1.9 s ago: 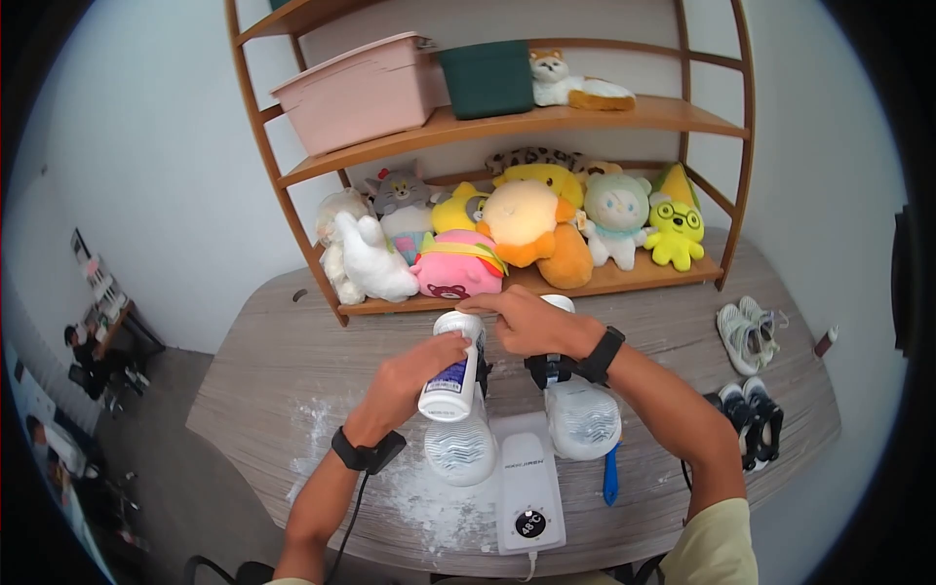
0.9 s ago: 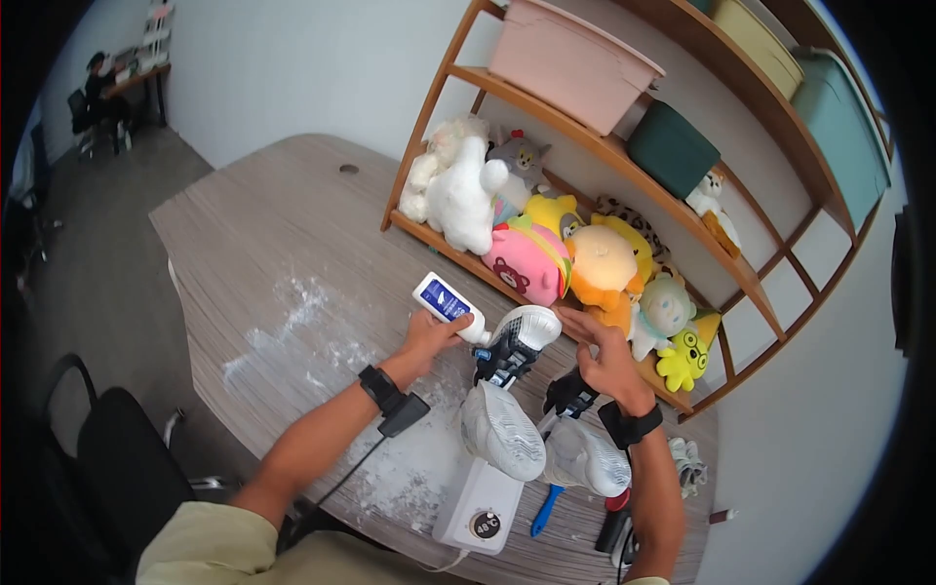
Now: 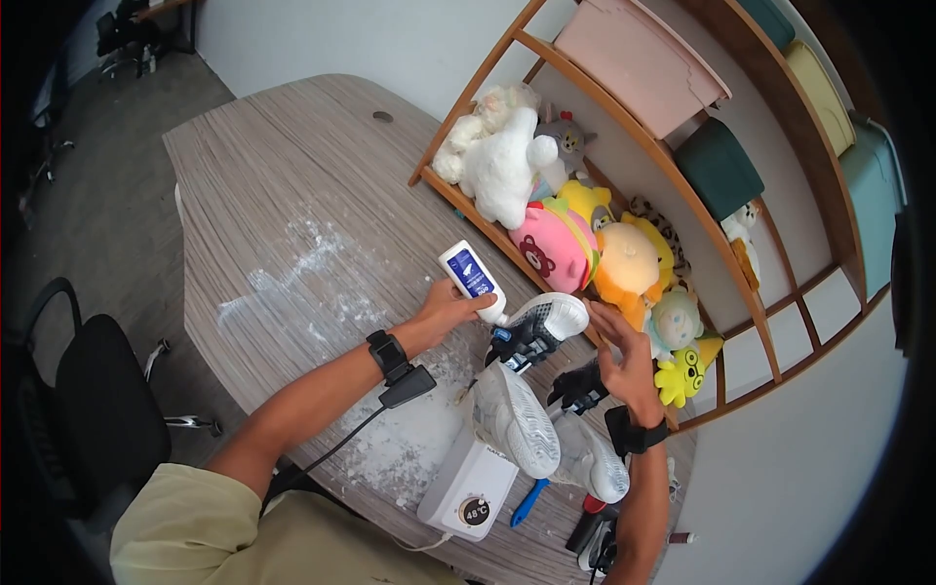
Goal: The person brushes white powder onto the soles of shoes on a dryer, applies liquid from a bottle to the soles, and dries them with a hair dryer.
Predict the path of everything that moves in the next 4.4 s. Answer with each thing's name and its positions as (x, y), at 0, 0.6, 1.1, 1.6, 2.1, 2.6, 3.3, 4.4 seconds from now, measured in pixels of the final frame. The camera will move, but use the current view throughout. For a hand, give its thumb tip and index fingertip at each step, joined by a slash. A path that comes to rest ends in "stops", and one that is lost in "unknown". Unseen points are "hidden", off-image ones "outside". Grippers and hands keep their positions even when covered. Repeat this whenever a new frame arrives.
white bottle with blue label: (472, 281) (475, 282) (462, 295) (473, 279) (465, 294) (480, 275) (569, 255) (559, 267)
left hand: (496, 297)/(490, 290) (493, 304)/(488, 294) (482, 313)/(475, 306) (495, 301)/(488, 290) (483, 312)/(475, 303) (499, 300)/(491, 287) (579, 293)/(577, 256) (564, 300)/(570, 274)

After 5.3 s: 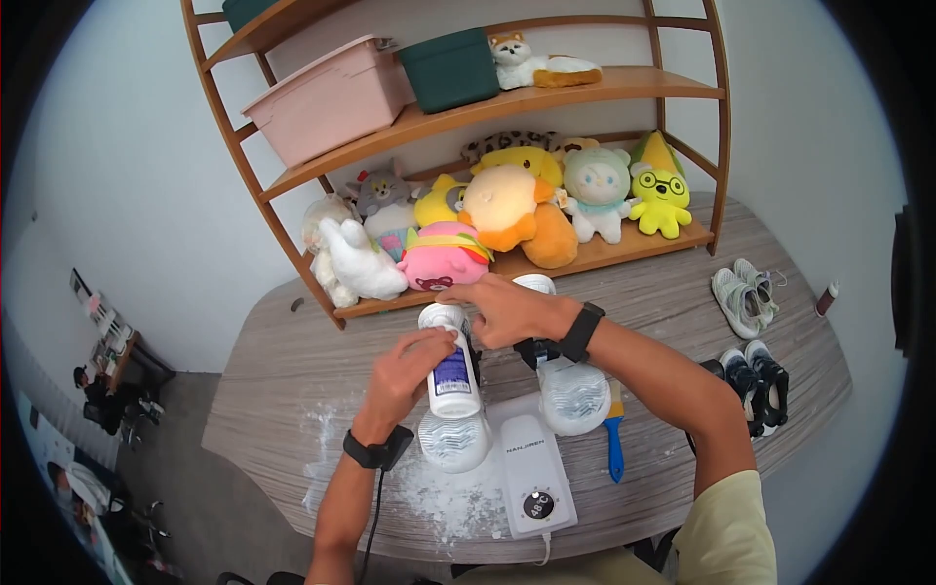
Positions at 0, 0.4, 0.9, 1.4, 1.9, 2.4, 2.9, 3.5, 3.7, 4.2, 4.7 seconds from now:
white bottle with blue label: (452, 374) (457, 377) (443, 374) (440, 370) (380, 314) (392, 361) (382, 367) (439, 314) (518, 270) (569, 250) (596, 251)
left hand: (442, 365)/(449, 346) (441, 369)/(454, 347) (434, 372)/(440, 350) (431, 370)/(431, 348) (406, 330)/(384, 310) (407, 356)/(409, 354) (400, 366)/(396, 361) (448, 345)/(415, 275) (462, 334)/(451, 275) (498, 320)/(514, 285) (501, 319)/(516, 286)
right hand: (485, 323)/(446, 300) (486, 319)/(447, 297) (484, 316)/(446, 298) (481, 319)/(438, 297) (479, 320)/(437, 300) (480, 321)/(436, 300) (479, 307)/(440, 289) (437, 361)/(435, 304) (503, 314)/(506, 268) (550, 275)/(562, 239) (569, 265)/(574, 257)

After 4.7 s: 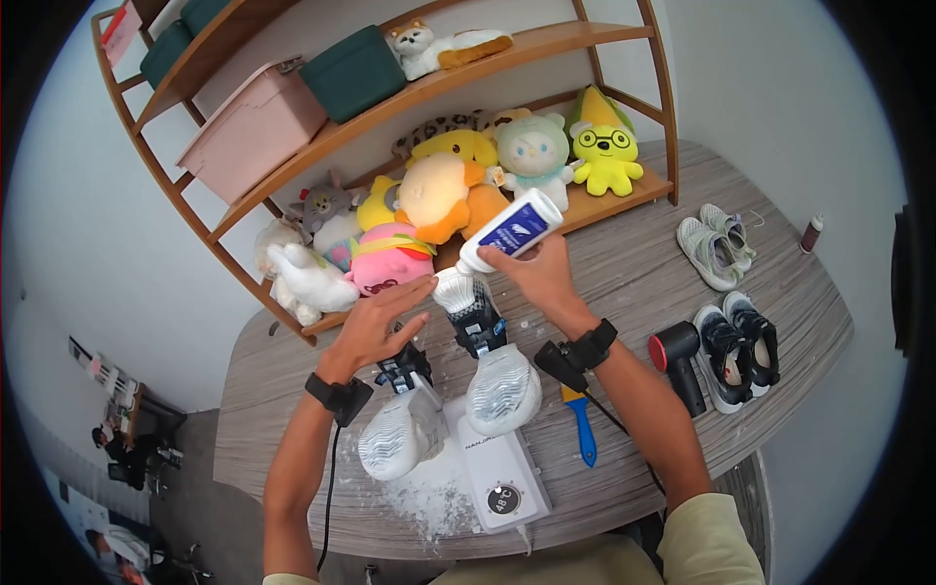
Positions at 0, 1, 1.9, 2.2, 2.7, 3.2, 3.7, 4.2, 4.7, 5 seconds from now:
white bottle with blue label: (512, 231) (542, 275) (545, 274) (548, 277) (553, 304) (555, 299) (555, 311) (554, 314) (554, 279) (555, 288)
right hand: (481, 253)/(491, 241) (518, 288)/(528, 269) (530, 281)/(535, 269) (533, 285)/(538, 284) (536, 302)/(536, 317) (535, 296)/(534, 312) (538, 305)/(537, 319) (536, 305)/(533, 320) (536, 277)/(533, 289) (533, 288)/(534, 301)

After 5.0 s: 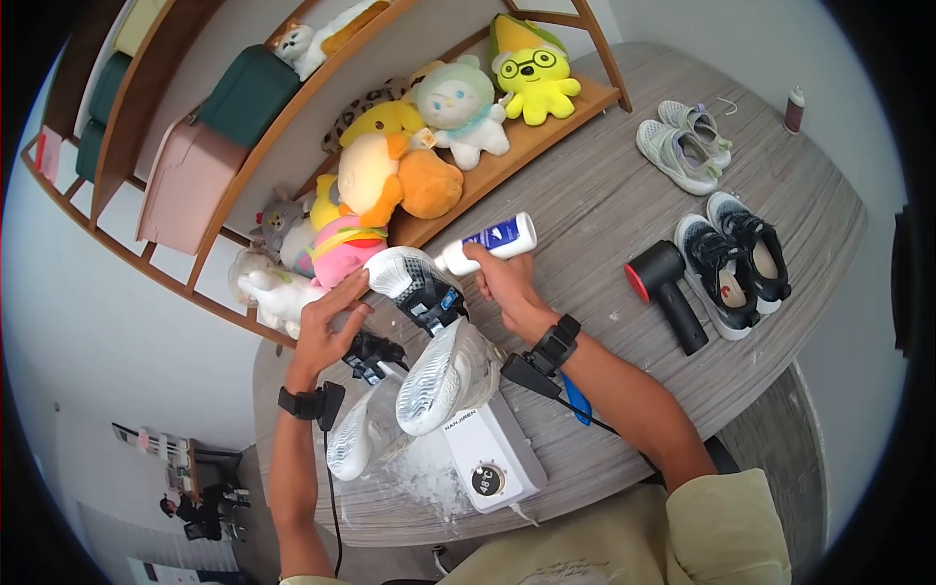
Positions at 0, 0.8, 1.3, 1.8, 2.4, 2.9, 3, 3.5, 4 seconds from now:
white bottle with blue label: (490, 243) (477, 240) (472, 235) (403, 305) (404, 305) (434, 236) (427, 226) (496, 259) (496, 258)
left hand: (361, 312)/(364, 273) (360, 318)/(359, 270) (347, 330)/(352, 276) (346, 332)/(351, 279) (348, 332)/(350, 278) (344, 335)/(351, 277) (343, 335)/(352, 278) (346, 328)/(356, 273) (351, 328)/(362, 273)
right hand: (464, 249)/(471, 262) (455, 243)/(462, 256) (447, 249)/(453, 240) (411, 320)/(370, 294) (409, 320)/(367, 295) (417, 258)/(427, 248) (410, 241)/(429, 247) (479, 263)/(489, 275) (478, 261)/(482, 275)

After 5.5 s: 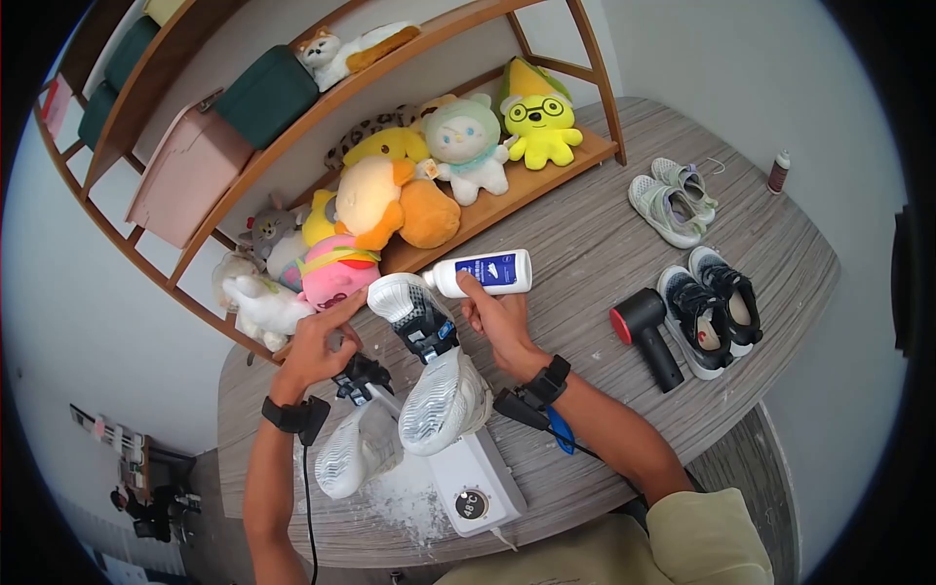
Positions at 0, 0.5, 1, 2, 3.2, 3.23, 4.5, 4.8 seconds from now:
white bottle with blue label: (481, 273) (490, 288) (498, 298) (418, 273) (418, 339) (417, 335) (419, 271) (470, 268)
right hand: (459, 277)/(460, 288) (470, 286)/(471, 300) (479, 296)/(479, 309) (404, 298)/(412, 293) (421, 352)/(388, 324) (419, 349)/(387, 321) (403, 297)/(408, 278) (451, 274)/(459, 279)

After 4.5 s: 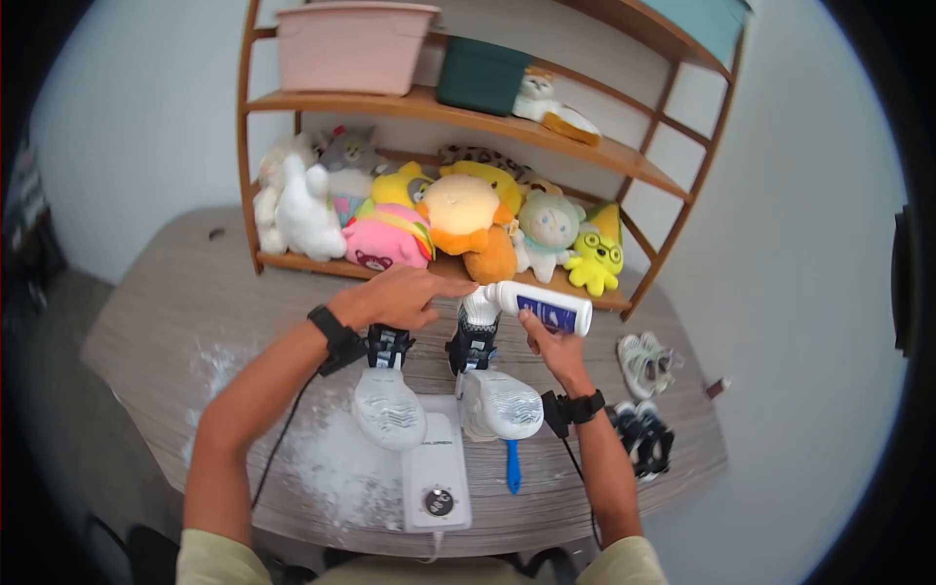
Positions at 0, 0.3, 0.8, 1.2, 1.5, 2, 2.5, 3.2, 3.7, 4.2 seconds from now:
white bottle with blue label: (543, 307) (553, 325) (535, 352) (535, 349) (529, 355) (531, 349) (534, 349) (552, 328) (534, 357) (529, 361)
right hand: (520, 315)/(524, 304) (542, 321)/(537, 327) (525, 346)/(517, 357) (526, 341)/(515, 353) (519, 346)/(508, 358) (523, 339)/(510, 353) (524, 343)/(510, 357) (541, 326)/(530, 321) (521, 371)/(533, 330) (520, 372)/(529, 332)

